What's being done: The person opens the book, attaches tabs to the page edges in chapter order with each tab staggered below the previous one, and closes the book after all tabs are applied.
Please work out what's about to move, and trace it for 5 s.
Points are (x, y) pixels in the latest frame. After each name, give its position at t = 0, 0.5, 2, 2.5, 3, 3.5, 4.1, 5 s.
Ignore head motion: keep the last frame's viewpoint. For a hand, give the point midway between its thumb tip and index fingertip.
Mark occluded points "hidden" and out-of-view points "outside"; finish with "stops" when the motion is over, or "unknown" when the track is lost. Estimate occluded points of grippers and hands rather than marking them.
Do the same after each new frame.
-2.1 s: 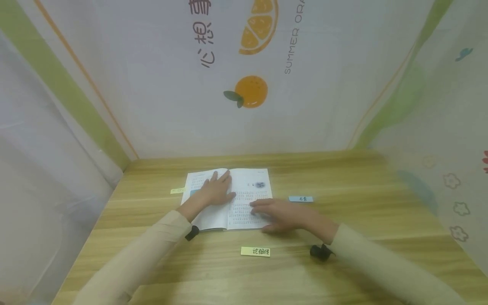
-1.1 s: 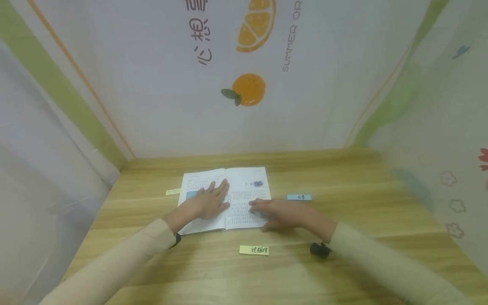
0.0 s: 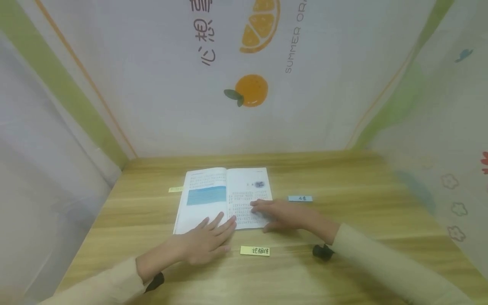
blue sticky tab pad: (300, 198) (300, 198) (299, 198) (299, 196) (289, 194) (279, 195) (269, 196) (255, 195)
left hand: (231, 235) (232, 214) unknown
right hand: (253, 222) (260, 219) (303, 204) (303, 202) (292, 199) (281, 199) (272, 201) (258, 198)

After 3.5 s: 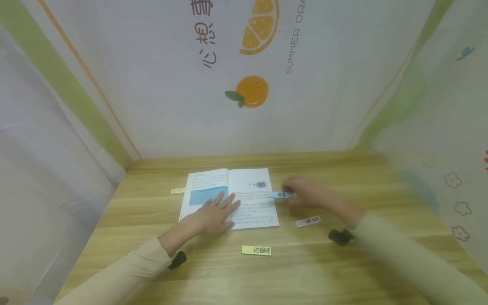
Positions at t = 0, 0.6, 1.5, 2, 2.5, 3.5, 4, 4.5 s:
blue sticky tab pad: (280, 195) (270, 196) (256, 195) (253, 197) (253, 200) stops
right hand: (282, 199) (273, 201) (259, 198) (257, 201) (254, 203) (257, 205) stops

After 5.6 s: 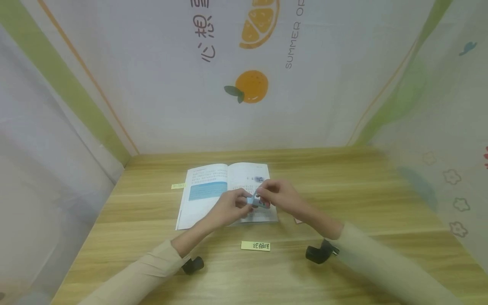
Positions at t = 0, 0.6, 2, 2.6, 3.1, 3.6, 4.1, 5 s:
blue sticky tab pad: (253, 202) (253, 205) (237, 235) stops
single blue sticky tab: (258, 193) (254, 188) (279, 173) (280, 173) (277, 176) (275, 181) stops
left hand: (249, 205) (245, 208) (220, 232) (232, 218) (241, 214) (252, 197) (259, 186) (261, 186)
right hand: (254, 195) (260, 188) (285, 173) (285, 174) (281, 176) (279, 181) (280, 183) (281, 185)

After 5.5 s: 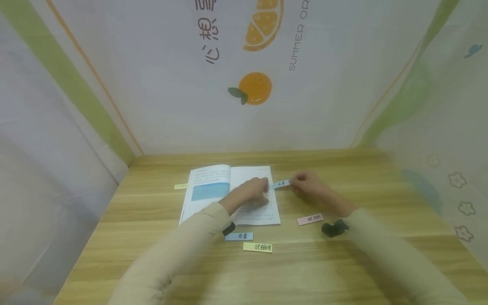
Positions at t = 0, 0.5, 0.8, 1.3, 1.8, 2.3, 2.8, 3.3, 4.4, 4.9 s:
single blue sticky tab: (281, 184) (180, 191) stops
left hand: (263, 198) (238, 215) (233, 217) unknown
right hand: (286, 184) (272, 195) (260, 217) (262, 220) (263, 218) (264, 214) (263, 213) (274, 181) (257, 217) (259, 218)

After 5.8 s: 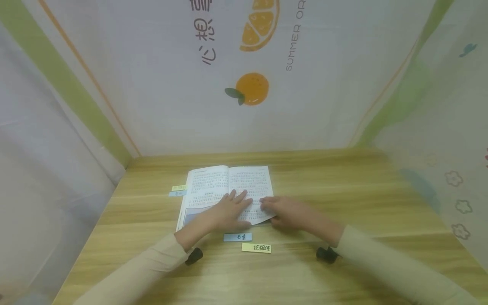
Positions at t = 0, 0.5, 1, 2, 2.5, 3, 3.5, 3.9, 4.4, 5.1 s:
left hand: (248, 213) (248, 213) (242, 202) (205, 187) (235, 210) (245, 214) (245, 213) (241, 209) (220, 193) (198, 184)
right hand: (261, 215) (263, 216) (266, 183) (255, 216) (255, 217) (260, 214) (261, 214) (270, 184) (274, 187) (262, 203)

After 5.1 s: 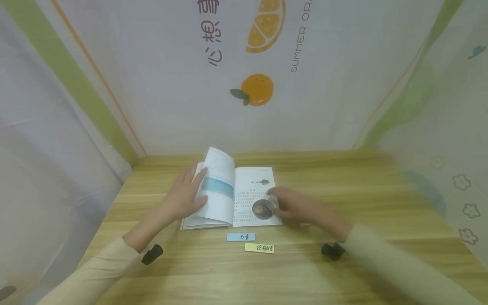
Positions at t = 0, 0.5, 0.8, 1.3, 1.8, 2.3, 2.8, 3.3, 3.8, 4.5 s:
left hand: (203, 183) (232, 207) (233, 209) (234, 188) (233, 177) (232, 185) (231, 198) (229, 211) (228, 223) (228, 231)
right hand: (266, 203) (253, 219) stops

